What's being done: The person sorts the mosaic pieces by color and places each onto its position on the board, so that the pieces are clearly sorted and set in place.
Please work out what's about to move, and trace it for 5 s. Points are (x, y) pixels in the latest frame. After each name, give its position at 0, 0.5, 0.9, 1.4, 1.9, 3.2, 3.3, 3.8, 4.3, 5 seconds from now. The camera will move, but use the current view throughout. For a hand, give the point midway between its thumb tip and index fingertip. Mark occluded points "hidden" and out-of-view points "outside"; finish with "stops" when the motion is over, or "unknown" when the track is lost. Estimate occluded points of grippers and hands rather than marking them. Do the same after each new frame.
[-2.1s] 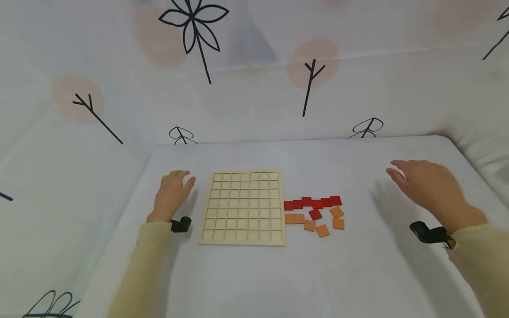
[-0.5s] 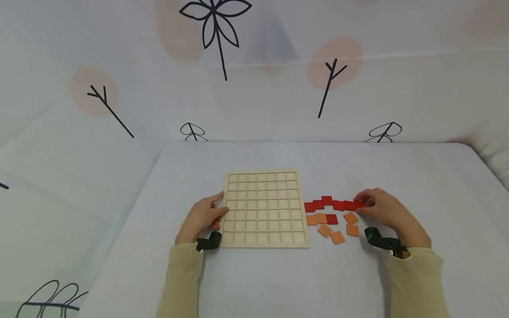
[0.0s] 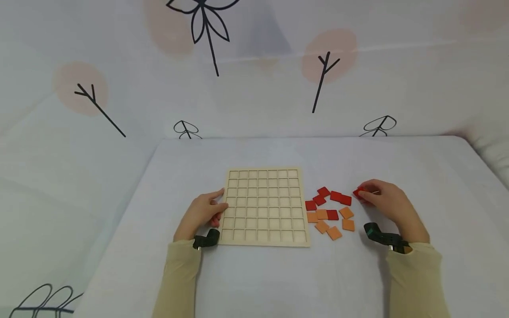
red square tile: (358, 193) (340, 182) (321, 182) (289, 195) (266, 196) (240, 201) (239, 201) (237, 202) stops
right hand: (366, 192) (349, 179) (328, 180) (295, 193) (273, 196) (248, 200) (247, 201) stops

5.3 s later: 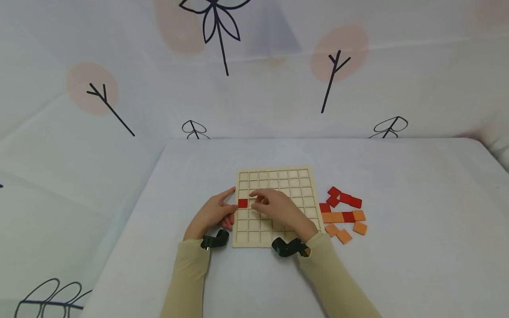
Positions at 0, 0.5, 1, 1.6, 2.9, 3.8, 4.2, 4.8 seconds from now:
red square tile: (356, 202) (356, 202) (356, 202) (356, 202) (349, 197) (348, 198) (347, 194) (340, 184)
right hand: (257, 201) (285, 191) (318, 179) (352, 184) (353, 197) (354, 196) (353, 191) (347, 182)

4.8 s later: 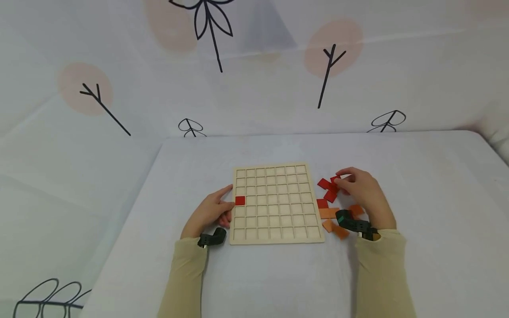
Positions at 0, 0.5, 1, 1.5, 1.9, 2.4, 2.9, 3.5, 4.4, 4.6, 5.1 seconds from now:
red square tile: (336, 180) (322, 177) (306, 178) (290, 182) (277, 188) (269, 193) (260, 197) (255, 199) (251, 200) stops
right hand: (344, 178) (332, 176) (316, 177) (298, 182) (285, 188) (277, 194) (268, 198) (264, 200) stops

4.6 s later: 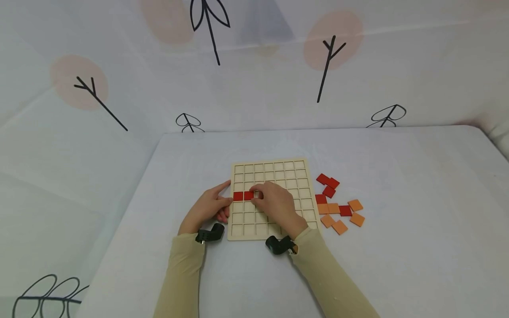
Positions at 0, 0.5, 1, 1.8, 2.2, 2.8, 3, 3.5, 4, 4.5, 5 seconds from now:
right hand: (258, 197) (259, 196) (263, 194) (279, 188) (288, 185) (300, 181) (306, 182) (326, 178) (341, 180) stops

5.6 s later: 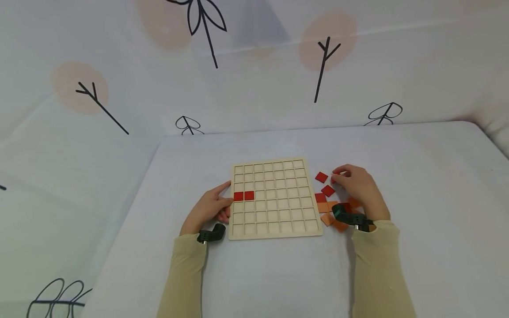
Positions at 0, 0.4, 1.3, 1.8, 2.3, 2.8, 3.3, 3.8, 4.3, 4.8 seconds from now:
red square tile: (336, 174) (335, 170) (312, 171) (295, 174) (288, 178) (280, 181) (272, 184) (266, 189) (263, 191) (263, 192)
right hand: (341, 176) (340, 171) (318, 169) (302, 174) (294, 178) (285, 181) (278, 185) (271, 190) stops

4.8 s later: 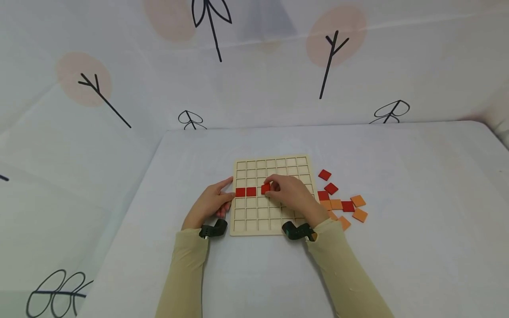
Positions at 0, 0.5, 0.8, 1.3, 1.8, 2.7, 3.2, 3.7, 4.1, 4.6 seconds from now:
right hand: (272, 190) (271, 192) (271, 192) (272, 189) (281, 181) (306, 171) (324, 169) (336, 169) (334, 173) (333, 175)

